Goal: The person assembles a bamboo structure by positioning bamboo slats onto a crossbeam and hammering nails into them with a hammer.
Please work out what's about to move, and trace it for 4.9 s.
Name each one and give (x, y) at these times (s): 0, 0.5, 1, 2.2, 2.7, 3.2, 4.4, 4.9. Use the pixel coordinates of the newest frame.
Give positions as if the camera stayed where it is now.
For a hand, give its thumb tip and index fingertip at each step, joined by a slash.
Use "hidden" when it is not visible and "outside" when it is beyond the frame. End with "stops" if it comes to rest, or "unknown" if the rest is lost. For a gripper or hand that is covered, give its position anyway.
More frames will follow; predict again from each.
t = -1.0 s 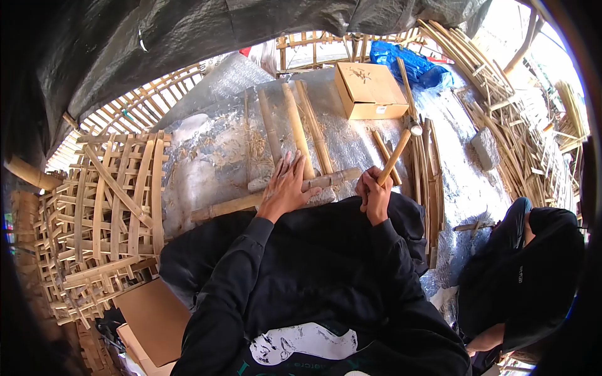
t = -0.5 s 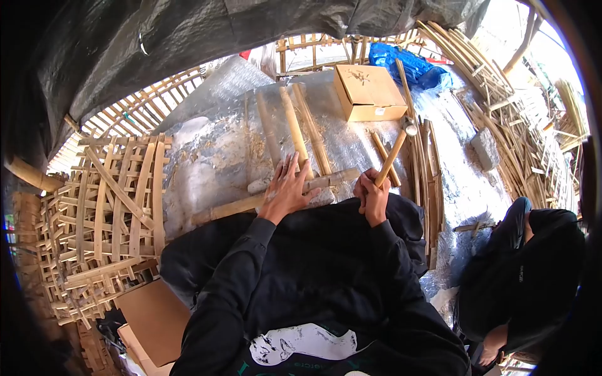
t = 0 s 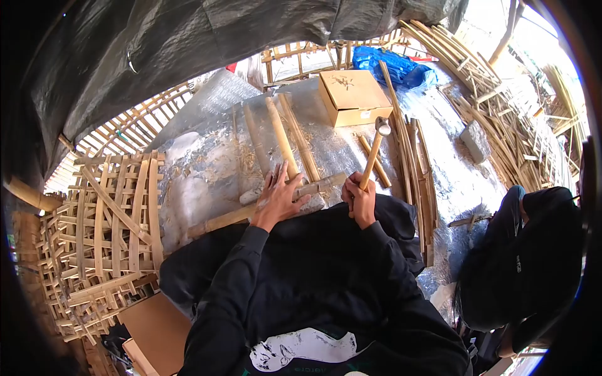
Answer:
wooden-handled hammer: (373, 156) (376, 155) (376, 156) (391, 153) stops
bamboo crossbeam with three attached slats: (287, 154) (288, 156) (286, 157) (244, 87) (223, 116) (230, 169) (239, 179) (238, 183)
left hand: (308, 197)/(300, 174) (308, 196)/(299, 173) (308, 195)/(299, 173) (256, 80)/(244, 91) (164, 125)/(175, 120) (208, 183)/(218, 174) (233, 187)/(238, 174) (225, 190)/(237, 181)
right hand: (350, 178)/(350, 189) (350, 178)/(351, 189) (350, 178)/(351, 189) (364, 169)/(366, 175) stops

